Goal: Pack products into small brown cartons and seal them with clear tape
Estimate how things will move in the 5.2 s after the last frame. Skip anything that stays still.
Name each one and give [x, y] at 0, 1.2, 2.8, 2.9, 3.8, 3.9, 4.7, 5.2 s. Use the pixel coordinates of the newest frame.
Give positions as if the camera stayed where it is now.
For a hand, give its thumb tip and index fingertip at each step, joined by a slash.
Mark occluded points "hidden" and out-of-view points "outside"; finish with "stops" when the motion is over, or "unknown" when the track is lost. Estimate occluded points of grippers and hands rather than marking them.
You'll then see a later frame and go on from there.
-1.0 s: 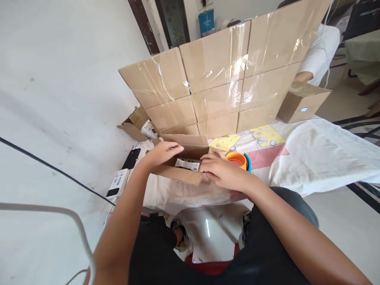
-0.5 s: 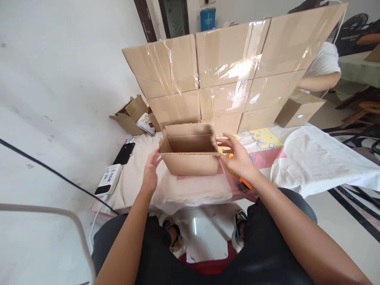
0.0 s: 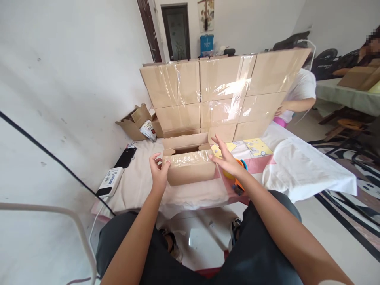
orange and blue tape dispenser with yellowish roll: [239, 177] [236, 171] [235, 174] [235, 174] [265, 158] [252, 157] [237, 157] [237, 157]
strip of clear tape: hidden hidden [239, 204] [239, 204] [229, 206] [226, 205] [210, 187] [194, 155]
left hand: [168, 161]/[162, 155] [190, 170]/[187, 158] [240, 210]/[237, 220] [239, 209]/[236, 219] [225, 200]/[225, 206] [226, 198]/[226, 202] [211, 193]/[210, 190] [178, 161]/[178, 148]
right hand: [208, 156]/[214, 135] [230, 171]/[232, 173] [242, 167]/[230, 162] [243, 165]/[231, 162] [286, 149]/[271, 150] [266, 147]/[260, 148] [209, 184]/[207, 185] [196, 152]/[200, 155]

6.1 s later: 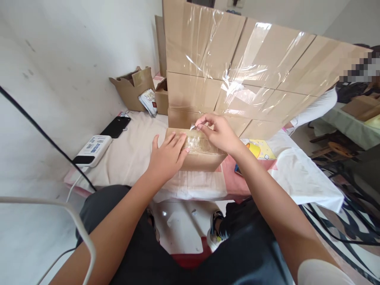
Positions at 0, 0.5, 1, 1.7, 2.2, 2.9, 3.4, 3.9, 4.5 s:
strip of clear tape: [194, 136] [221, 120] [186, 137] hidden hidden hidden hidden hidden hidden
small white sticker: hidden hidden hidden hidden hidden [243, 147] [218, 157] [215, 154] [214, 154]
left hand: [186, 147]/[187, 135] [187, 149]/[187, 134] [196, 164]/[192, 143] [195, 166]/[197, 149] [218, 199]/[226, 186] [185, 151]/[188, 127] [183, 155]/[189, 133] [184, 158]/[190, 136] [185, 159]/[189, 140]
right hand: [200, 125]/[197, 128] [213, 103]/[216, 104] [193, 133]/[193, 133] [252, 121]/[254, 122] [269, 157]/[267, 155] [246, 150]/[245, 149] [216, 158]/[216, 156] [215, 155]/[213, 156] [213, 156]/[210, 152]

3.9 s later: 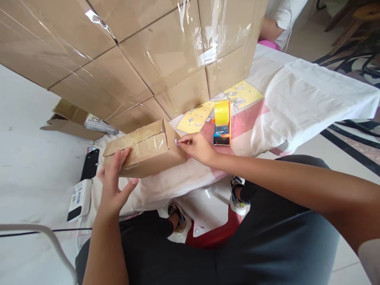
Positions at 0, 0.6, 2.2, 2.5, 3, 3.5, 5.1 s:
small brown carton with glossy flaps: [144, 150] [143, 149] [146, 150] [139, 150] [228, 89] [287, 49] hidden
left hand: [136, 172]/[121, 149] [139, 173]/[129, 152] [134, 164]/[134, 153] [132, 169]/[121, 153] [196, 187]/[206, 172] [205, 187]/[212, 175] [73, 134]/[72, 138]
right hand: [178, 144]/[176, 145] [177, 145]/[171, 143] [175, 150]/[169, 117] [151, 160]/[151, 112] unknown

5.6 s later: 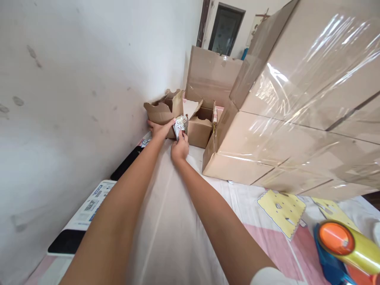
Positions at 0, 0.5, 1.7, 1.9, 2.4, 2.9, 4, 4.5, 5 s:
small brown carton with notched flaps: [160, 114] [155, 110] [223, 191] [269, 261] outside outside outside outside outside
white printed snack pouches: [180, 127] [181, 137] outside hidden hidden outside outside outside hidden
right hand: [177, 143]/[180, 132] [179, 169]/[177, 149] outside unknown

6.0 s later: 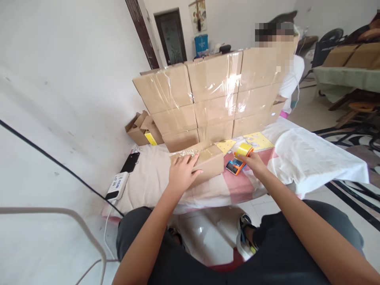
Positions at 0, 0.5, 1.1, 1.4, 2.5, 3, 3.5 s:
small brown carton with notched flaps: [199, 163] [189, 160] stops
orange and blue tape dispenser with yellowish roll: [239, 158] [237, 166] hidden hidden [257, 169] stops
left hand: [200, 170]/[198, 156] [208, 184]/[210, 174] [243, 205]/[247, 207] [250, 218]/[254, 220] [245, 214]/[244, 227] stops
right hand: [237, 156]/[238, 156] [232, 165]/[228, 164] unknown

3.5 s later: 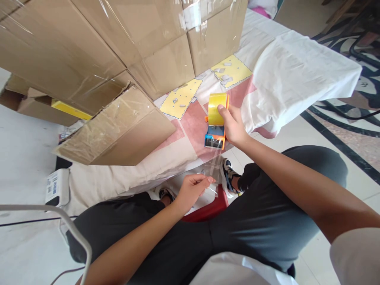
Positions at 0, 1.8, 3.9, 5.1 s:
orange and blue tape dispenser with yellowish roll: [217, 120] hidden [166, 153] hidden
strip of clear tape: [213, 165] [211, 165] [177, 172] hidden
left hand: [214, 177]/[215, 184] [212, 175]/[212, 183] [179, 174]/[185, 173] unknown

